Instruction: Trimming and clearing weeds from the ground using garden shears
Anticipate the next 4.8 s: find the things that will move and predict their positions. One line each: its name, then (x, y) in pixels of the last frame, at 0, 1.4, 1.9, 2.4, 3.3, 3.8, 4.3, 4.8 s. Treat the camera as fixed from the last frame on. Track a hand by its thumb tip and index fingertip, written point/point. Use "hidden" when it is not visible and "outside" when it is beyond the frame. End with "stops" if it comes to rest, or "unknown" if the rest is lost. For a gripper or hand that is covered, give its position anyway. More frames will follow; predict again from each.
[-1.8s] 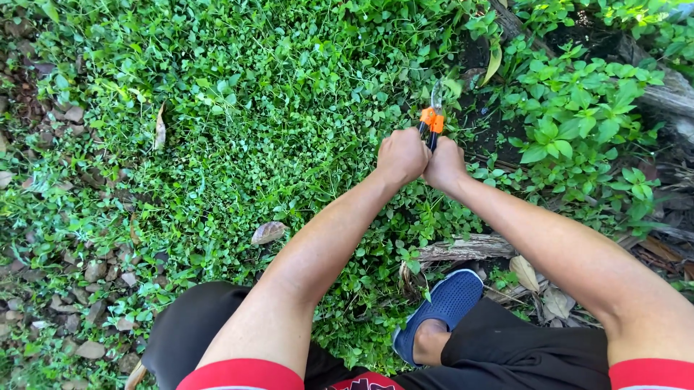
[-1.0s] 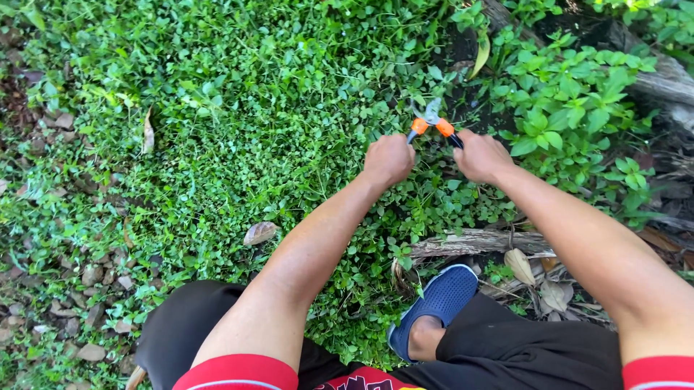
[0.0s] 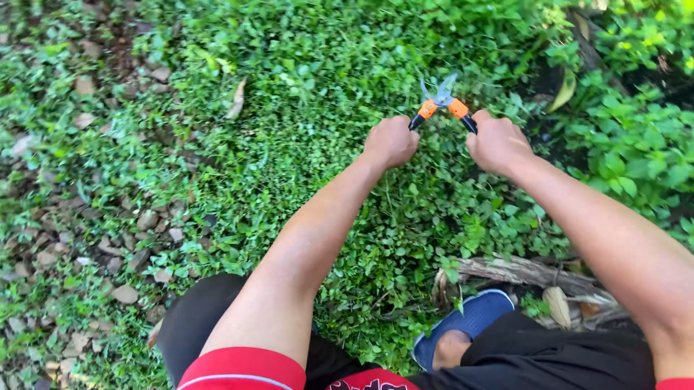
orange and black garden shears: (442, 106) (339, 157) (306, 151) (287, 149) (235, 160) (225, 151) (314, 95) (341, 111)
left hand: (412, 133)/(410, 134) (328, 187)/(325, 186) (301, 184)/(300, 185) (294, 180)/(295, 185) (225, 191)/(225, 192) (234, 179)/(240, 183) (293, 121)/(291, 123) (335, 140)/(334, 146)
right hand: (471, 136)/(477, 128) (363, 176)/(366, 174) (337, 162)/(342, 156) (308, 175)/(312, 170) (263, 178)/(264, 173) (228, 182)/(237, 172) (342, 122)/(344, 125) (349, 140)/(353, 143)

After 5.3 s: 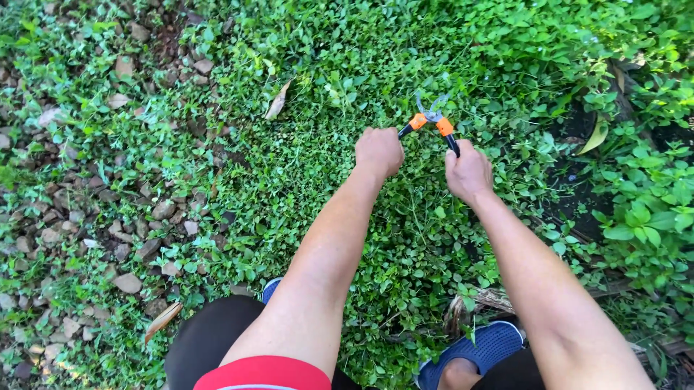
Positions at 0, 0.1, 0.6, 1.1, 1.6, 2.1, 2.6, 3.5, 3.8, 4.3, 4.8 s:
orange and black garden shears: (432, 121) (435, 125) (445, 134) (453, 151) (536, 188) (574, 254) (536, 226) (507, 337) (504, 334) (496, 294) (486, 291)
left hand: (400, 146)/(392, 145) (404, 152)/(395, 148) (413, 161)/(408, 160) (415, 170)/(407, 168) (493, 215)/(482, 212) (508, 264)/(497, 261) (500, 229)/(490, 212) (468, 354)/(454, 342) (466, 355)/(453, 344) (462, 311)/(454, 302) (462, 312)/(453, 305)
right hand: (445, 155)/(446, 154) (450, 156)/(451, 157) (452, 166)/(455, 169) (464, 182)/(466, 186) (550, 230)/(554, 229) (596, 305)/(611, 305) (567, 262)/(561, 275) (527, 379)/(525, 382) (529, 376)/(531, 380) (509, 326)/(512, 315) (474, 316)/(474, 315)

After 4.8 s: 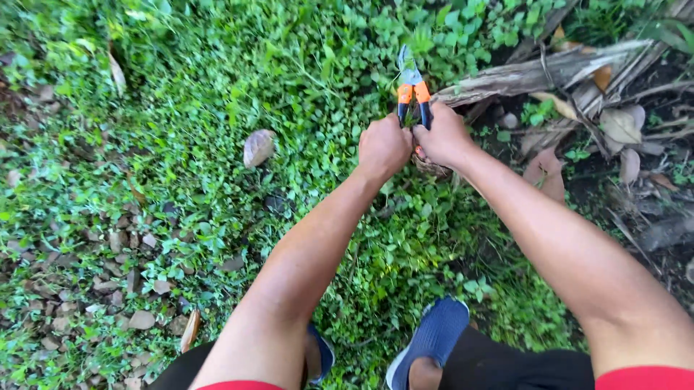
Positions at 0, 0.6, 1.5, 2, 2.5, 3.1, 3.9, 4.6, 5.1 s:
orange and black garden shears: (413, 91) (369, 144) (360, 130) (349, 117) (340, 74) (363, 105) (345, 56) (329, 131) (328, 131)
left hand: (405, 130)/(398, 133) (345, 185)/(333, 178) (362, 171)/(357, 175) (330, 159)/(326, 156) (333, 121)/(330, 123) (338, 144)/(336, 144) (345, 100)/(344, 105) (318, 172)/(311, 174) (307, 171)/(301, 170)
right hand: (419, 125)/(422, 126) (396, 172)/(403, 167) (375, 168)/(380, 170) (379, 143)/(383, 139) (360, 113)/(366, 112) (396, 133)/(400, 141) (361, 91)/(360, 98) (356, 156)/(360, 155) (357, 162)/(360, 164)

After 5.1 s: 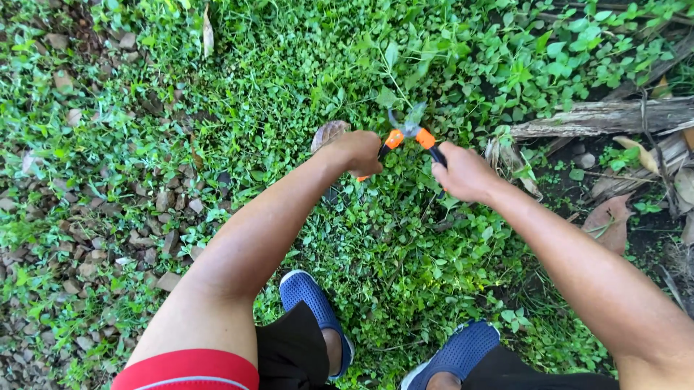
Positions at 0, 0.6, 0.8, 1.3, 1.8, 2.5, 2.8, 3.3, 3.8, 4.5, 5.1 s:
orange and black garden shears: (410, 134) (395, 117) (401, 97) (356, 133) (391, 109) (388, 111) (386, 105) (411, 143) (386, 127) (402, 145) (390, 116)
left hand: (378, 170)/(369, 167) (396, 157)/(389, 164) (398, 140)/(395, 144) (335, 173)/(331, 170) (368, 144)/(362, 143) (364, 145)/(363, 152) (387, 141)/(384, 145) (392, 177)/(384, 179) (385, 167)/(378, 170) (389, 187)/(380, 187) (380, 155)/(374, 160)
right hand: (435, 171)/(435, 173) (396, 152)/(397, 153) (409, 135)/(408, 137) (382, 167)/(386, 171) (405, 147)/(407, 151) (415, 145)/(414, 152) (390, 139)/(388, 139) (443, 173)/(445, 175) (407, 161)/(406, 160) (434, 167)/(433, 161) (420, 142)/(418, 142)

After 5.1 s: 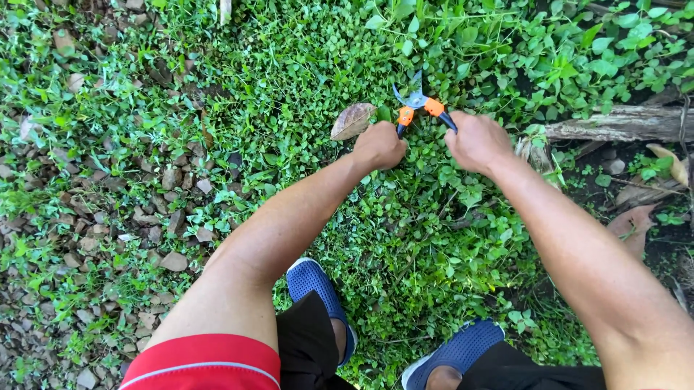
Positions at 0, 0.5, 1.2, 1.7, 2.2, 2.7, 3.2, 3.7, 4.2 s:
orange and black garden shears: (419, 108) (416, 114) (366, 103) (439, 103) (405, 79) (459, 120) (497, 84) (576, 118) (586, 127)
left hand: (404, 149)/(396, 152) (414, 157)/(413, 163) (358, 144)/(352, 148) (405, 136)/(401, 133) (403, 123)/(396, 126) (426, 146)/(416, 144) (454, 123)/(450, 117) (523, 147)/(515, 142) (537, 153)/(525, 150)
right hand: (449, 138)/(446, 138) (427, 150)/(427, 146) (393, 136)/(392, 131) (468, 141)/(465, 129) (412, 120)/(408, 118) (479, 159)/(484, 155) (527, 111)/(520, 123) (612, 159)/(603, 177) (610, 166)/(604, 171)

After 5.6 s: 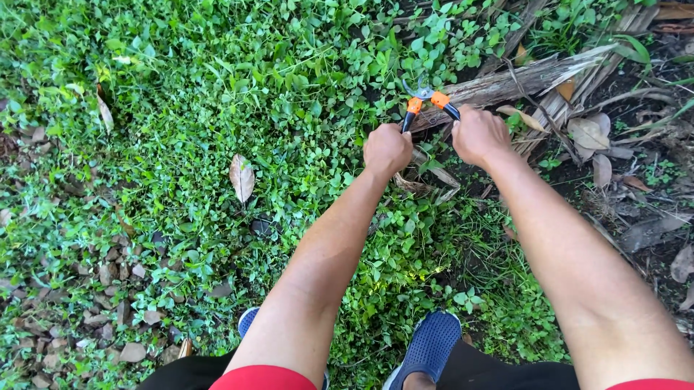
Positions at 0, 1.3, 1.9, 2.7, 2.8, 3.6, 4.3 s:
orange and black garden shears: (426, 101) (372, 156) (352, 150) (332, 170) (325, 170) (291, 166) (271, 142)
left hand: (411, 139)/(408, 142) (365, 195)/(361, 201) (354, 183)/(352, 188) (316, 201)/(309, 206) (311, 201)/(305, 207) (287, 200)/(285, 206) (268, 176)/(263, 178)
right hand: (455, 129)/(458, 128) (412, 170)/(414, 154) (368, 185)/(377, 174) (369, 200)/(376, 187) (360, 197)/(365, 185) (330, 178)/(335, 167) (302, 172)/(305, 160)

